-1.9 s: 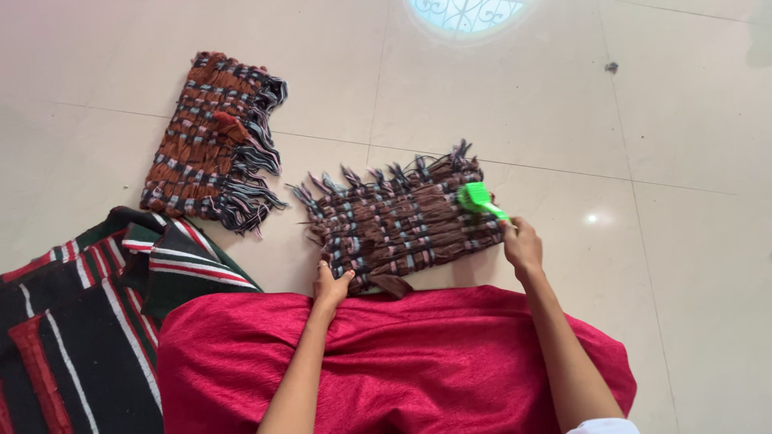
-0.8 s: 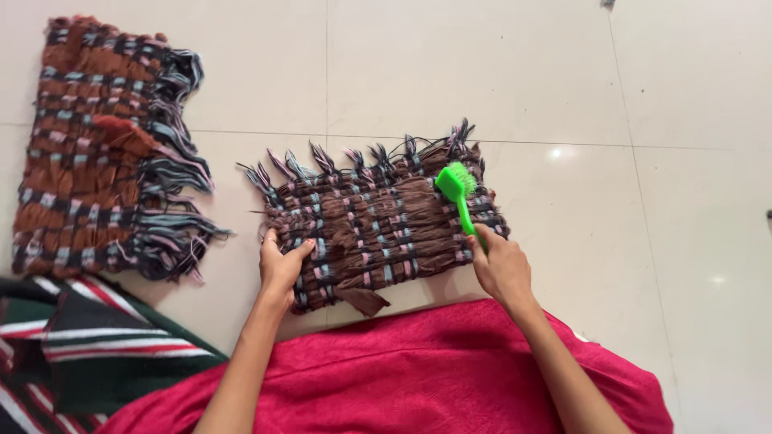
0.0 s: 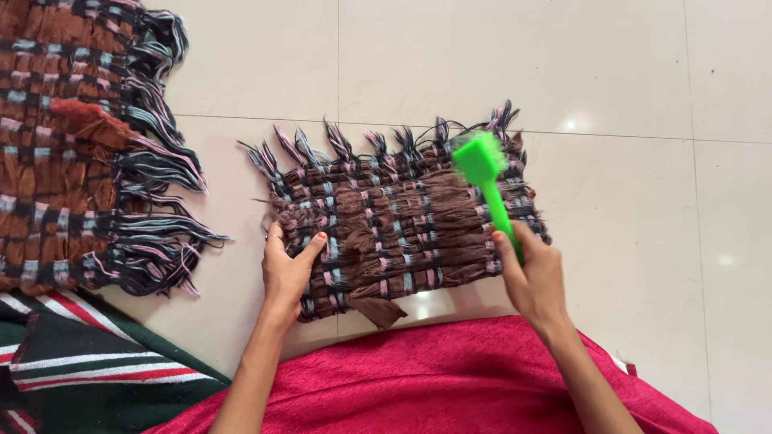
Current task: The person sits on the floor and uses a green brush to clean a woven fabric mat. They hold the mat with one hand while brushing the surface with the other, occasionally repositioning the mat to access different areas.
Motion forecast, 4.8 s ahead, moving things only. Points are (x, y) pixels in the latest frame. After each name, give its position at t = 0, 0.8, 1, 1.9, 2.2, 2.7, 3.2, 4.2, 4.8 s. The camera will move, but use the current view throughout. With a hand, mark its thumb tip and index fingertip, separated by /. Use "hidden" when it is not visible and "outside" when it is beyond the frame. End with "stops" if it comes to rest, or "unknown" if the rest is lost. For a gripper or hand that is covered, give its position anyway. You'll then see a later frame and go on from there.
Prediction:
green scrub brush: (490, 188) (529, 178) (469, 197) (470, 198) (450, 207) (447, 209) (385, 259) (544, 216) (542, 222)
left hand: (323, 236)/(302, 216) (319, 233)/(306, 213) (320, 236)/(303, 212) (318, 236)/(301, 212) (319, 236)/(302, 213) (333, 237)/(326, 232) (358, 270)/(357, 257) (350, 290)/(352, 280) (350, 288)/(353, 275)
right hand: (496, 237)/(488, 232) (535, 215)/(533, 232) (490, 237)/(484, 252) (485, 238)/(486, 243) (467, 245)/(476, 251) (463, 246)/(475, 252) (423, 283)/(424, 285) (537, 243)/(523, 248) (544, 244)/(545, 244)

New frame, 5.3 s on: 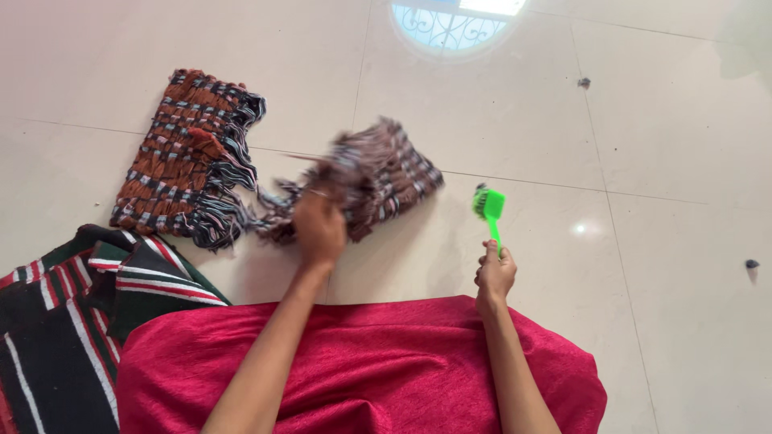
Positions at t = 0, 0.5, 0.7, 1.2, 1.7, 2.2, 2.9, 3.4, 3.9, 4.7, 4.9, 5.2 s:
green scrub brush: (492, 218) (468, 212) (444, 225) (421, 192) (393, 212) (477, 163) (492, 175) (493, 183) (492, 183) (426, 194) (393, 237) (394, 232)
dark brown woven mat: (364, 187) (377, 206) (377, 204) (365, 184) (350, 168) (350, 170) (350, 170) (350, 170) (350, 170) (350, 170) (350, 170) (347, 161)
left hand: (331, 201)/(337, 193) (381, 288)/(384, 264) (343, 284)/(349, 249) (341, 278)/(355, 245) (355, 283)/(352, 223) (359, 280)/(345, 219) (356, 279)/(343, 220) (357, 279)/(344, 221) (355, 281)/(344, 223) (355, 279)/(343, 223) (357, 272)/(342, 221) (354, 256)/(330, 212)
right hand: (493, 242)/(483, 246) (471, 236)/(465, 237) (453, 244)/(458, 232) (426, 216)/(418, 201) (406, 228)/(406, 231) (475, 191)/(478, 197) (493, 195)/(492, 203) (482, 202)/(481, 207) (486, 204)/(484, 213) (437, 212)/(437, 222) (412, 247)/(419, 256) (407, 245)/(420, 248)

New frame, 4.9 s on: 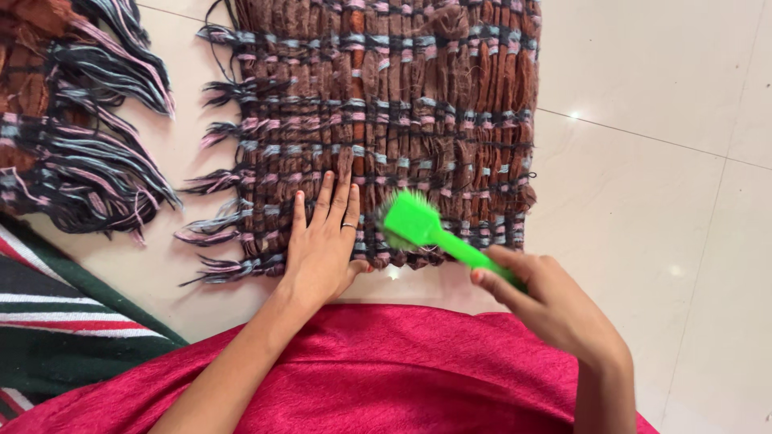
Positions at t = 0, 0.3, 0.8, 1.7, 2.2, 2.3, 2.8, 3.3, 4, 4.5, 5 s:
green scrub brush: (442, 239) (441, 221) (578, 190) (424, 227) (583, 181) (506, 190) (623, 191) (559, 183) (627, 223) (554, 215) (451, 212)
dark brown woven mat: (386, 117) (382, 92) stops
left hand: (370, 267)/(351, 184) (368, 244)/(333, 167) (367, 243)/(330, 171) (365, 243)/(358, 178) unknown
right hand: (478, 272)/(480, 278) (463, 257)/(477, 251) (577, 238)/(582, 236) (452, 266)/(453, 258) (592, 223)/(591, 225) (533, 233)/(526, 232) (620, 228)/(631, 227) (563, 220)/(575, 210) (633, 255)/(656, 252) (581, 250)/(592, 239) (469, 263)/(473, 246)

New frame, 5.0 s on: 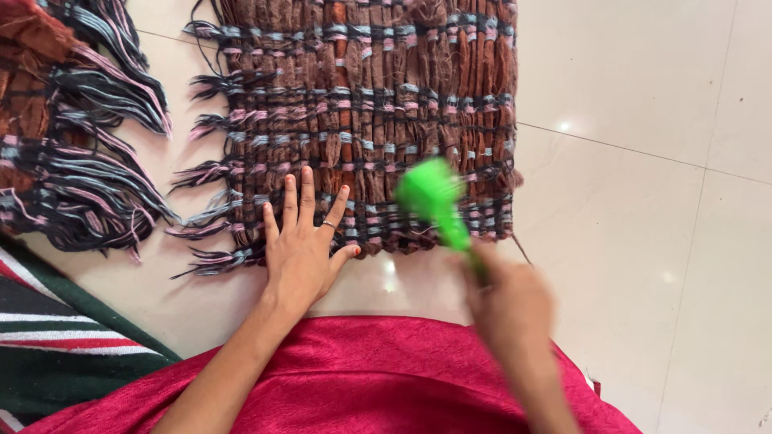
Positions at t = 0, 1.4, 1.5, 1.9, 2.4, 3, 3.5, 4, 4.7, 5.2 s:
green scrub brush: (444, 215) (506, 199) (547, 197) (393, 243) (599, 167) (612, 164) (417, 209) (412, 221) (407, 231) (517, 163)
left hand: (359, 250)/(346, 186) (360, 253)/(347, 189) (361, 253)/(349, 189) (359, 254)/(350, 211) (361, 252)/(348, 188) (362, 253)/(348, 189) (365, 209)/(347, 165) (351, 202)/(350, 194) (338, 199)/(341, 199) (343, 194)/(360, 176)
right hand: (462, 265)/(466, 248) (518, 234)/(526, 233) (552, 231)/(565, 230) (432, 282)/(425, 279) (590, 213)/(579, 217) (598, 209)/(585, 216) (454, 247)/(455, 270) (445, 257)/(462, 281) (441, 263)/(457, 280) (525, 215)/(519, 244)

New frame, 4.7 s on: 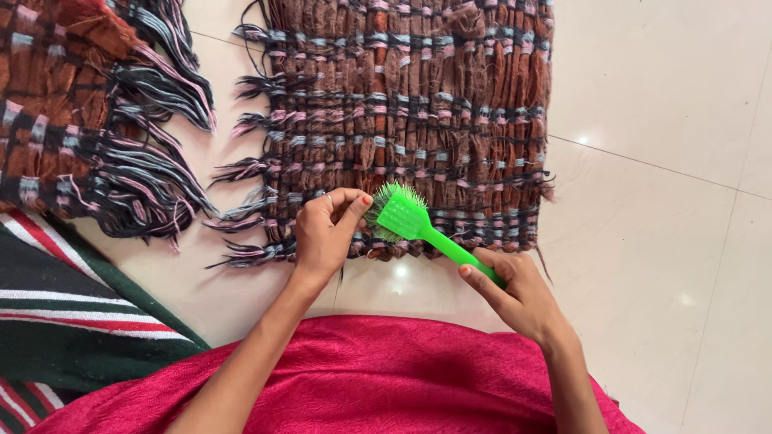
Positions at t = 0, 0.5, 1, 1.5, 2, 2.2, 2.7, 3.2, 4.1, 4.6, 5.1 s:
green scrub brush: (431, 235) (543, 173) (471, 211) (501, 195) (537, 198) (659, 199) (480, 200) (553, 177) (415, 215) (522, 167) (643, 177)
dark brown woven mat: (407, 108) (407, 108) (407, 108) (407, 108) (407, 108) (407, 108) (407, 108) (407, 108) (403, 156) stops
left hand: (365, 200)/(367, 200) (372, 195)/(387, 180) (380, 260)/(349, 173) (376, 260)/(346, 175) (376, 261)/(344, 177) (377, 261)/(346, 175) (376, 259)/(344, 175) (367, 258)/(362, 179) (377, 249)/(353, 177) (365, 257)/(332, 161) (363, 258)/(334, 159)
right hand: (463, 267)/(478, 285) (549, 225)/(542, 253) (502, 239)/(497, 251) (531, 232)/(523, 251) (557, 227)/(551, 251) (640, 229)/(632, 248) (510, 236)/(501, 255) (556, 216)/(552, 238) (458, 254)/(444, 266) (535, 218)/(520, 226) (614, 212)/(599, 221)

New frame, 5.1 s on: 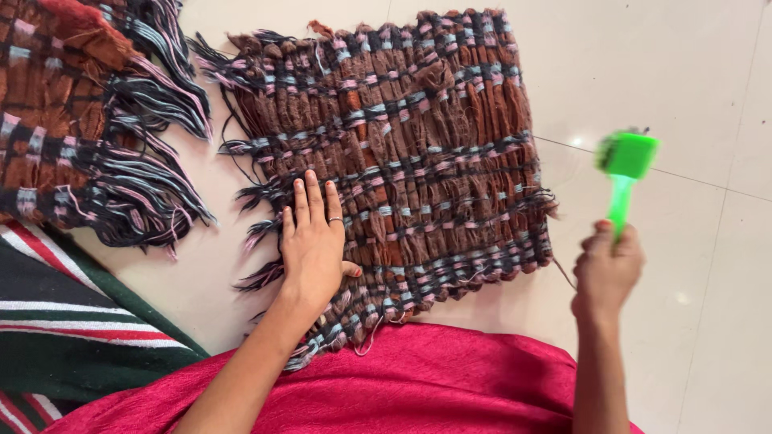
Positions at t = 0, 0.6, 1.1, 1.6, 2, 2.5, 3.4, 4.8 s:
green scrub brush: (622, 184) (490, 189) (464, 189) (608, 172) (541, 179) (449, 200) (593, 194) (536, 265)
left hand: (359, 274)/(327, 180) (356, 270)/(370, 200) (357, 272)/(370, 200) (358, 271)/(370, 200) (357, 271)/(368, 199) (358, 273)/(349, 181) (358, 274)/(337, 183) (359, 273)/(364, 186)
right hand: (598, 219)/(585, 228) (518, 227)/(504, 233) (472, 245)/(460, 229) (585, 220)/(584, 205) (569, 215)/(551, 213) (471, 242)/(467, 258) (609, 232)/(598, 242) (575, 298)/(568, 292)

